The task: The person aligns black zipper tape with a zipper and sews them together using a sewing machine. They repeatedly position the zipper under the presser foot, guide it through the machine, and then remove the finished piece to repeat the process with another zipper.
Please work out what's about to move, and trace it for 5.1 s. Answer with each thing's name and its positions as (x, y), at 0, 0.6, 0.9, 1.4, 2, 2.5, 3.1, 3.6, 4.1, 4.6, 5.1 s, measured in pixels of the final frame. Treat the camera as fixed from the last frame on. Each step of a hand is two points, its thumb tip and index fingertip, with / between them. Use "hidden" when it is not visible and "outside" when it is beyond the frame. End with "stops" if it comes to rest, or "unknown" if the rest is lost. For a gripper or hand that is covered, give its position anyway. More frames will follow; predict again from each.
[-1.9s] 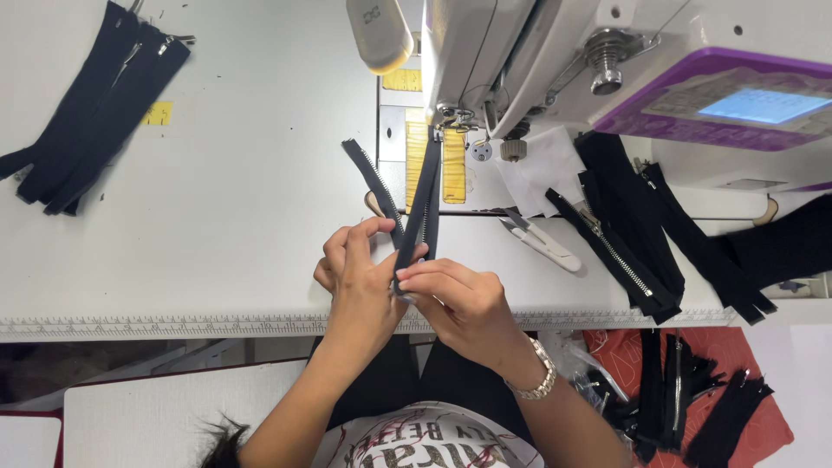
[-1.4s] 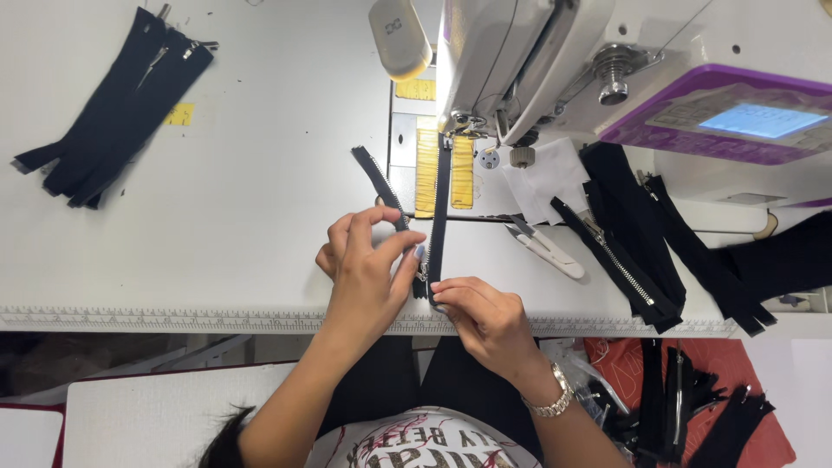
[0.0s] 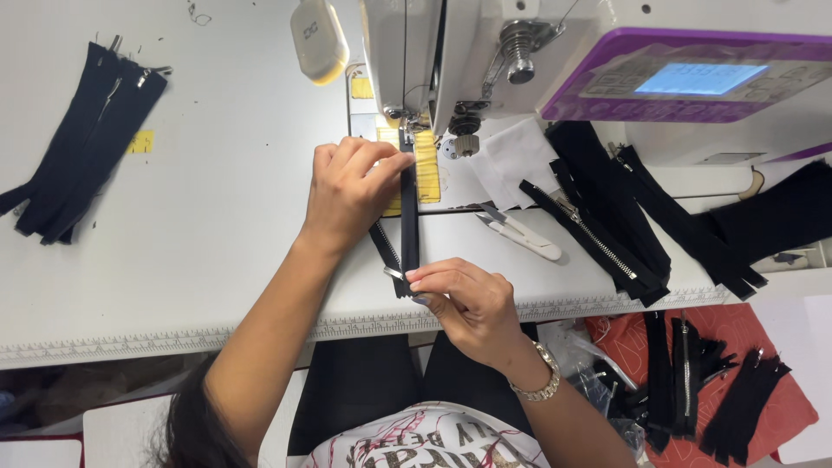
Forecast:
black metal-toothed zipper with fabric tape: (410, 224) (409, 227) (406, 229) (398, 234) (403, 237) (404, 238) (400, 178) (395, 177) (397, 157) (397, 201) (394, 195)
left hand: (401, 167)/(406, 161) (397, 181)/(402, 179) (400, 185)/(404, 181) (379, 192)/(385, 177) (402, 195)/(396, 191) (402, 208)/(412, 186) (397, 241)/(411, 201) (400, 239)/(404, 195) (400, 212)/(407, 177) (347, 219)/(356, 202) (356, 176)/(366, 175)
right hand: (419, 287)/(411, 290) (418, 294)/(411, 296) (416, 297)/(407, 298) (420, 303)/(412, 304) (418, 299)/(411, 299) (416, 301)/(407, 302) (416, 301)/(409, 300) (412, 301)/(405, 301) (409, 270)/(403, 273) (399, 255)/(393, 256) (402, 255)/(395, 254)

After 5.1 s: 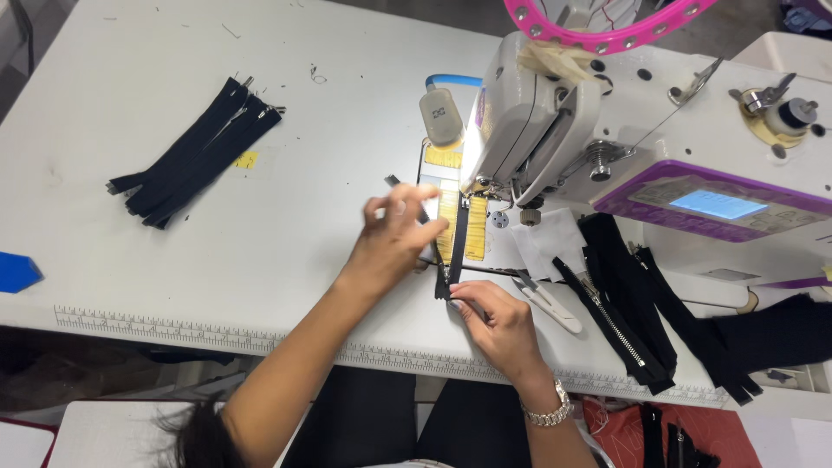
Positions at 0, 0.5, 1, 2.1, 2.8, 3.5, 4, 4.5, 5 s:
black metal-toothed zipper with fabric tape: (458, 247) (456, 242) (464, 255) (456, 248) (459, 245) (460, 250) (460, 246) (463, 218) (465, 225)
left hand: (426, 225)/(436, 226) (441, 280)/(446, 266) (737, 407)/(796, 367) (615, 407)/(641, 390) (436, 302)/(451, 276) (437, 292)/(441, 276) (446, 253)/(461, 242) (451, 251)/(460, 245) (447, 269)/(460, 254)

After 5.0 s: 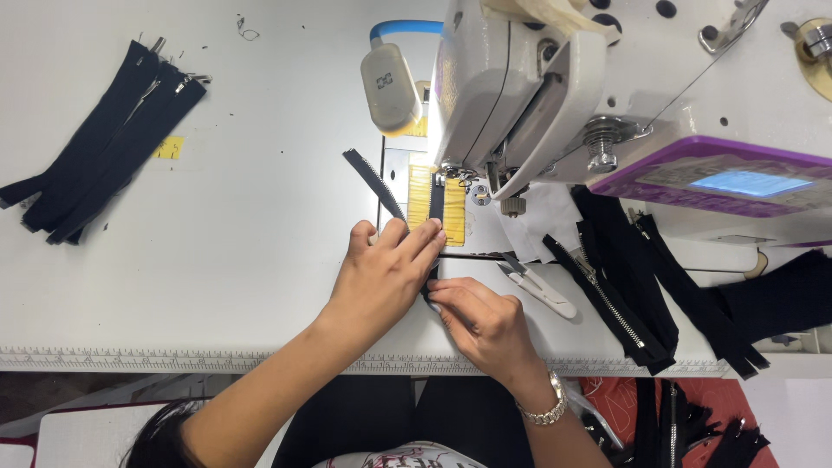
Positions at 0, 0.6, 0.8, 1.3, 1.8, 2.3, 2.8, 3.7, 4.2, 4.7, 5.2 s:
left hand: (419, 261)/(433, 242) (422, 248)/(439, 228) (426, 238)/(441, 219) (430, 249)/(425, 214) (422, 254)/(420, 243) (417, 255)/(420, 240) (430, 266)/(440, 251) (417, 284)/(418, 280) (429, 225)/(433, 220) (422, 265)/(435, 246) (415, 275)/(434, 266)
right hand: (433, 299)/(425, 299) (433, 287)/(431, 286) (434, 280)/(430, 280) (433, 274)/(429, 274) (440, 271)/(435, 270) (441, 272)/(436, 270) (489, 243)/(484, 239) (444, 272)/(440, 271) (441, 277)/(434, 274) (452, 265)/(451, 264) (449, 267)/(446, 267)

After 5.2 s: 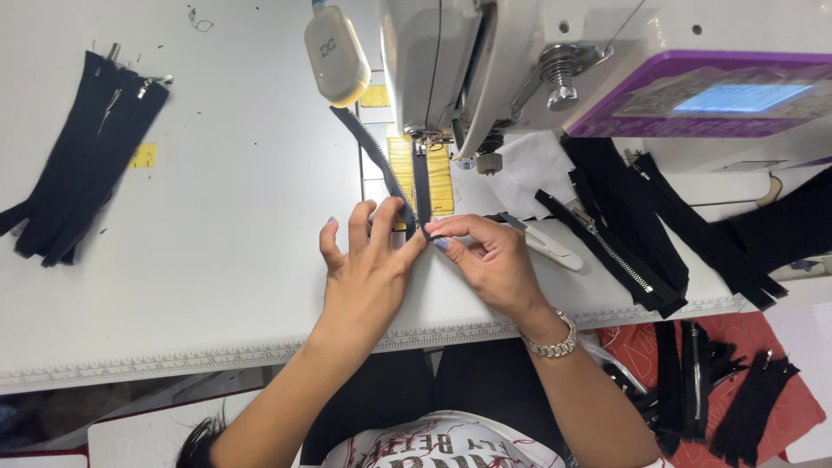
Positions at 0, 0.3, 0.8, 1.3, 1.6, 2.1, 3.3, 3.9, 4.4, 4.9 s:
black metal-toothed zipper with fabric tape: (421, 186) (421, 187) (420, 187) (416, 169) (416, 169) (419, 164) (408, 160) (410, 171) (412, 173) (409, 162)
left hand: (403, 249)/(423, 238) (398, 256)/(426, 239) (387, 266)/(416, 258) (413, 231)/(427, 204) (412, 237)/(427, 208) (411, 221)/(424, 194) (401, 204)/(416, 186) (408, 212)/(418, 205) (404, 227)/(418, 222) (401, 204)/(420, 193)
right hand: (435, 237)/(432, 237) (434, 240)/(431, 240) (434, 244)/(428, 246) (429, 250)/(425, 250) (425, 251)/(424, 250) (433, 239)/(421, 236) (423, 221)/(417, 220) (451, 188)/(443, 180) (426, 206)/(421, 204) (422, 211)/(416, 211)

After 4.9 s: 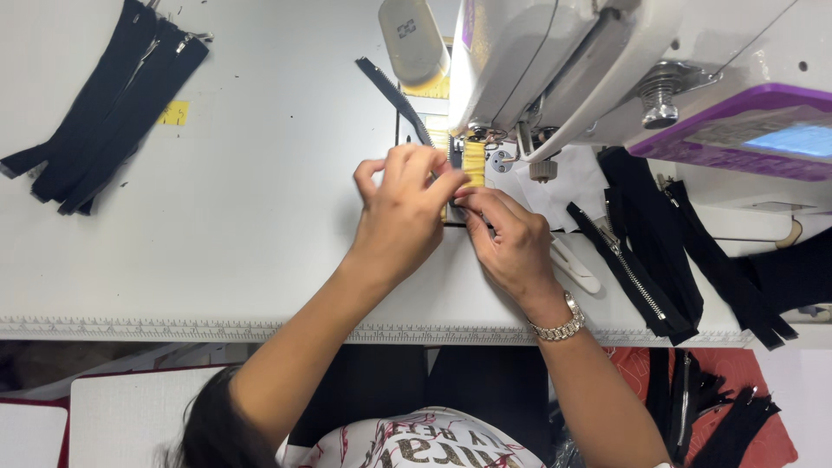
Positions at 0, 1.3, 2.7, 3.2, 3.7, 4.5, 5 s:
black metal-toothed zipper with fabric tape: (454, 153) (451, 149) (442, 113) (398, 116) (324, 244) (323, 233) (333, 224)
left hand: (437, 195)/(459, 186) (430, 184)/(454, 171) (424, 146)/(424, 130) (383, 141)/(377, 138) (294, 282)/(298, 244) (272, 304)/(294, 260) (303, 302)/(316, 260)
right hand: (460, 205)/(455, 204) (468, 197)/(456, 181) (466, 200)/(458, 170) (464, 198)/(456, 172) (377, 260)/(353, 235) (374, 195)/(343, 170) (381, 198)/(357, 179)

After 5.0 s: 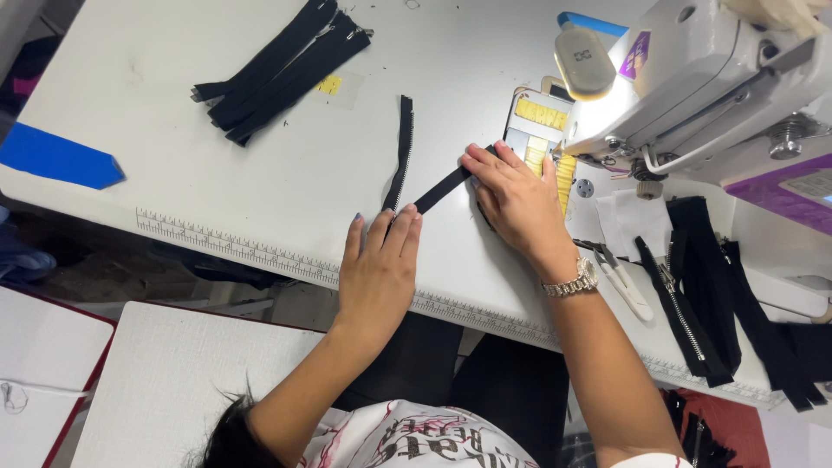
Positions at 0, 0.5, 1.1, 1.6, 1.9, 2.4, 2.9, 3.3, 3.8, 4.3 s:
black metal-toothed zipper with fabric tape: (435, 195) (398, 212) (383, 243) (386, 275) (403, 283) (432, 233) (519, 241) (520, 235) (523, 245) (521, 244)
left hand: (395, 253)/(415, 221) (349, 204)/(334, 178) (352, 212)/(333, 179) (376, 218)/(375, 184) (418, 237)/(399, 191) (433, 170)/(413, 133) (532, 178)/(535, 145) (524, 204)/(532, 178) (531, 210)/(553, 190) (533, 265)/(533, 174)
right hand: (479, 183)/(462, 163) (461, 242)/(468, 236) (453, 312)/(441, 303) (431, 293)/(427, 266) (422, 263)/(417, 253) (448, 273)/(450, 271) (506, 329)/(520, 317) (499, 300)/(505, 263) (483, 321)/(503, 280) (542, 319)/(564, 275)

